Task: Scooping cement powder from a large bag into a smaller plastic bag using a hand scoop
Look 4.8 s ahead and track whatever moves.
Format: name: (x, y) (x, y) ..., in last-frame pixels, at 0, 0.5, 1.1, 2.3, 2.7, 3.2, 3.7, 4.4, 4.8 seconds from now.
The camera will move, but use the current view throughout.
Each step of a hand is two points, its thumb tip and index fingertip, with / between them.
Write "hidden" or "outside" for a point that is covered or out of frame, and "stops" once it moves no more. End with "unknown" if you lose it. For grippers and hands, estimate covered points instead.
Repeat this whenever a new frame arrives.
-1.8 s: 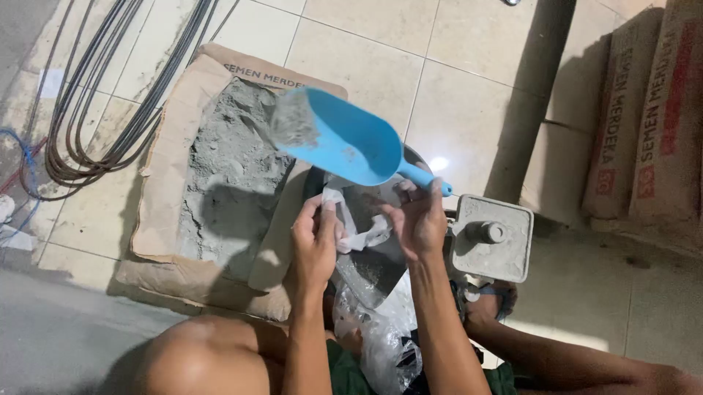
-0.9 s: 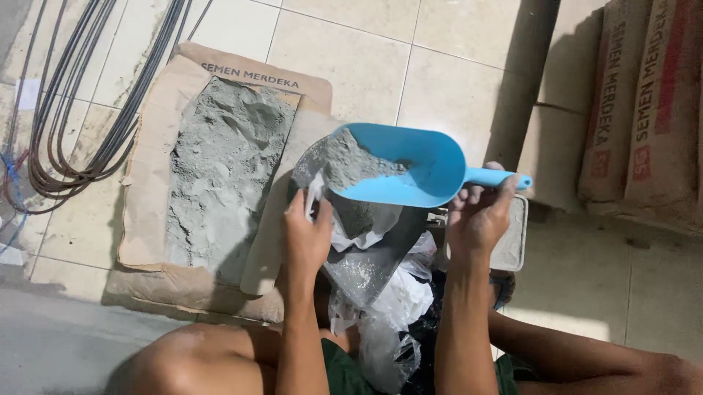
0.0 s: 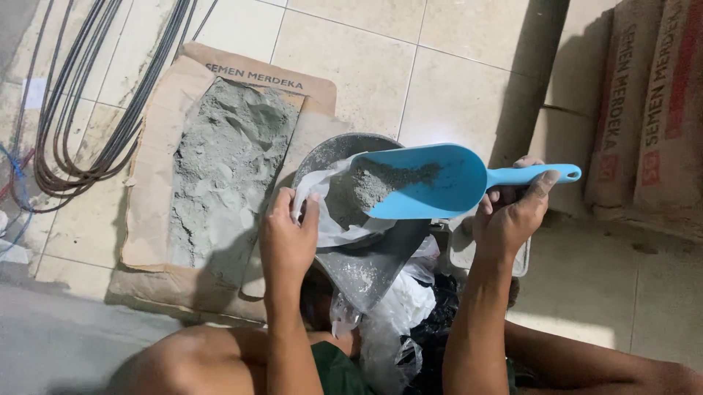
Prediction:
blue plastic hand scoop: (437, 181) (439, 180) (438, 174) (445, 182) (444, 187) (445, 184) (388, 157) (407, 132) (399, 119)
small translucent white plastic bag: (343, 203) (342, 203) (347, 197) (360, 206) (361, 205) (370, 212) (355, 208) (356, 206) (350, 202)
left hand: (311, 195)/(305, 205) (400, 265)/(381, 237) (394, 239)/(381, 236) (419, 250)/(420, 249) (412, 262)/(411, 261) (357, 216)/(316, 195) (365, 233)/(353, 229) (325, 240)/(330, 250) (343, 214)/(293, 201)
right hand: (555, 175)/(517, 162) (564, 177)/(526, 168) (561, 171)/(521, 159) (575, 182)/(531, 171) (569, 201)/(525, 181) (572, 213)/(529, 191) (471, 224)/(452, 200) (479, 217)/(470, 190) (506, 209)/(488, 175)

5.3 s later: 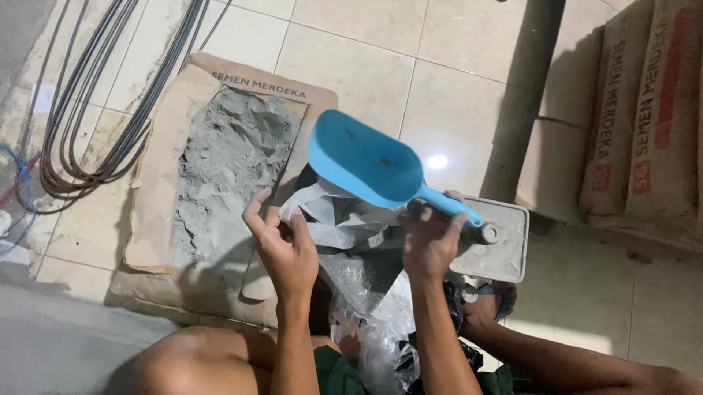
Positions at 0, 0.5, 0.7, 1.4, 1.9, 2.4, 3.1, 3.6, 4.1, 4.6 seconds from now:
blue plastic hand scoop: (376, 162) (345, 138) (342, 128) (299, 105) (266, 104) (233, 119) (246, 134) (256, 122) (318, 149) (376, 140)
small translucent white plastic bag: (343, 215) (342, 215) (348, 211) (349, 203) (338, 205) (326, 206) (332, 214) (334, 217) (346, 220) (349, 217)
left hand: (292, 215)/(268, 192) (378, 256)/(356, 213) (366, 252)/(363, 248) (343, 228)/(342, 226) (337, 230)/(335, 228) (334, 228)/(339, 220) (317, 226)/(327, 221) (318, 225)/(318, 215) (318, 228)/(320, 217) (307, 230)/(313, 220)
right hand: (466, 213)/(448, 192) (452, 175)/(430, 152) (449, 163)/(426, 141) (381, 68)/(356, 71) (292, 80)/(283, 83) (252, 91)/(243, 94) (267, 99)/(267, 121) (322, 90)/(305, 97) (410, 180)/(387, 162) (464, 192)/(447, 170)

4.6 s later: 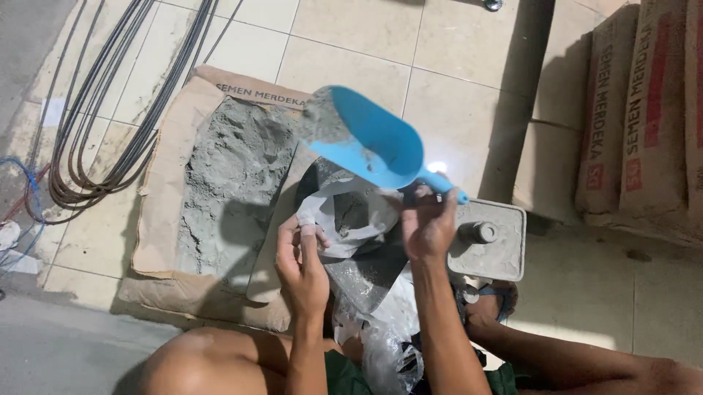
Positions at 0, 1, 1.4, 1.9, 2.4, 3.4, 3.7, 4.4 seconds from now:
blue plastic hand scoop: (373, 143) (381, 134) (383, 134) (349, 137) (339, 138) (350, 136) (374, 125) (428, 179)
small translucent white plastic bag: (348, 216) (352, 214) (364, 208) (352, 208) (339, 212) (357, 209) (355, 205) (349, 217)
left hand: (308, 229)/(313, 219) (297, 225)/(300, 215) (397, 253)/(399, 236) (370, 214)/(367, 200) (333, 204)/(306, 193) (310, 216)/(320, 208) (309, 223)/(301, 222) (323, 229)/(310, 212)
right hand: (459, 190)/(442, 170) (459, 190)/(447, 171) (486, 191)/(463, 168) (443, 189)/(426, 169) (430, 182)/(408, 167) (444, 184)/(425, 162) (465, 178)/(449, 156) (545, 195)/(516, 177)

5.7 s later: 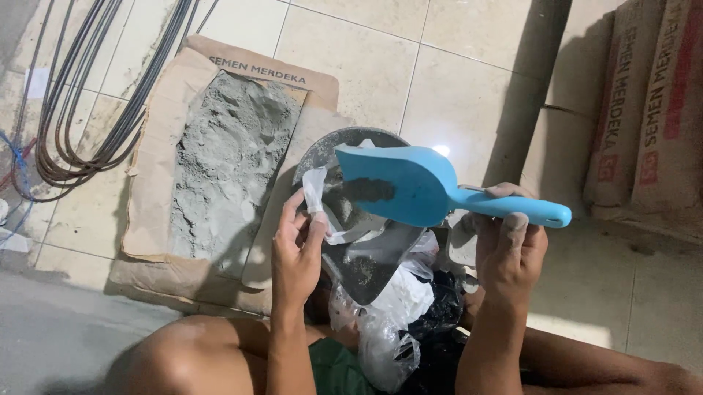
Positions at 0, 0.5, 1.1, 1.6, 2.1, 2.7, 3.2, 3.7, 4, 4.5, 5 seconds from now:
blue plastic hand scoop: (420, 188) (432, 182) (358, 130) (388, 114) (412, 116) (381, 122) (365, 123) (240, 102) (234, 113) (247, 119) (267, 97)
small translucent white plastic bag: (346, 206) (343, 200) (346, 203) (365, 203) (364, 187) (344, 199) (345, 202) (336, 198) (334, 205) stops
left hand: (318, 218)/(308, 192) (307, 214)/(297, 195) (306, 214)/(311, 207) (339, 192)/(332, 211) (326, 153)/(317, 132) (303, 225)/(281, 199) (316, 237)/(292, 215) (329, 239)/(321, 217) (326, 238)/(320, 219) (325, 243)/(314, 221) (315, 237)/(295, 230)
right hand: (521, 216)/(503, 193) (554, 227)/(528, 203) (455, 193)/(436, 172) (490, 197)/(474, 168) (491, 200)/(479, 174) (471, 195)/(458, 170) (474, 160)/(451, 143) (267, 76)/(256, 79) (248, 86)/(257, 107) (274, 83)/(270, 105) (360, 89)/(335, 88)

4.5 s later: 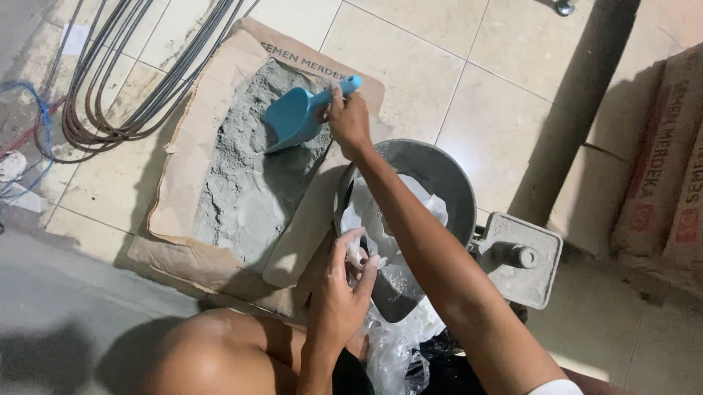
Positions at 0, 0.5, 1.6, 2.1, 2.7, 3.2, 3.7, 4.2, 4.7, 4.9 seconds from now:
blue plastic hand scoop: (299, 116) (334, 100) (434, 127) (432, 139) (408, 148) (450, 142) (447, 141) (464, 192) (486, 215) (489, 215)
small translucent white plastic bag: (390, 225) (389, 221) (407, 214) (400, 214) (393, 217) (407, 218) (406, 219) (403, 230) (400, 225) (398, 225)
left hand: (375, 259)/(364, 234) (363, 251)/(339, 239) (393, 213)/(348, 184) (368, 200)/(358, 189) (370, 233)/(369, 237) (407, 251)/(351, 218) (377, 221)/(375, 226) (371, 241)/(367, 226) (368, 243)/(359, 216) (366, 243)/(355, 214)
right hand: (333, 84)/(323, 106) (433, 108)/(403, 101) (530, 204)/(512, 176) (519, 209)/(501, 184) (502, 208)/(483, 191) (548, 219)/(529, 190) (550, 217)/(530, 188) (584, 239)/(554, 211) (610, 254)/(579, 228) (611, 256)/(583, 228)

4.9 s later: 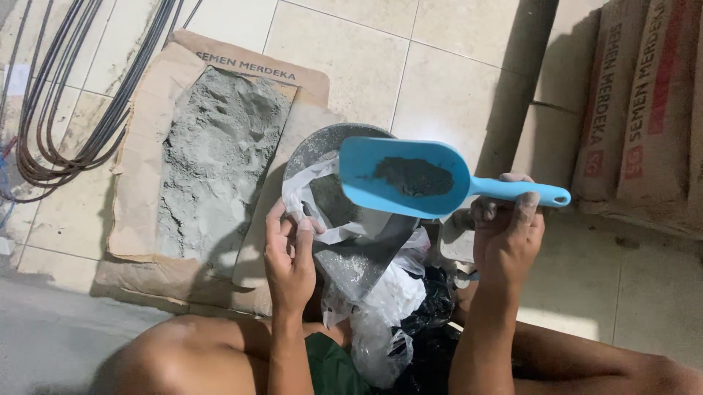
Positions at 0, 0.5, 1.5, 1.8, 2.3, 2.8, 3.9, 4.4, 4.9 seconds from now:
blue plastic hand scoop: (423, 179) (427, 182) (409, 179) (409, 179) (411, 179) (407, 179) (411, 172) (421, 177) (430, 181)
left hand: (304, 224)/(292, 198) (304, 222)/(289, 195) (301, 216)/(285, 189) (299, 217)/(283, 190) (298, 213)/(284, 188) (323, 193)/(287, 168) (390, 232)/(389, 228) (408, 242)/(407, 243) (328, 194)/(315, 196)
right hand: (533, 197)/(508, 175) (540, 201)/(511, 178) (517, 189)/(485, 174) (521, 191)/(485, 174) (520, 189)/(486, 173) (518, 187)/(483, 170) (521, 180)/(492, 164) (538, 189)/(507, 174) (546, 195)/(512, 179)

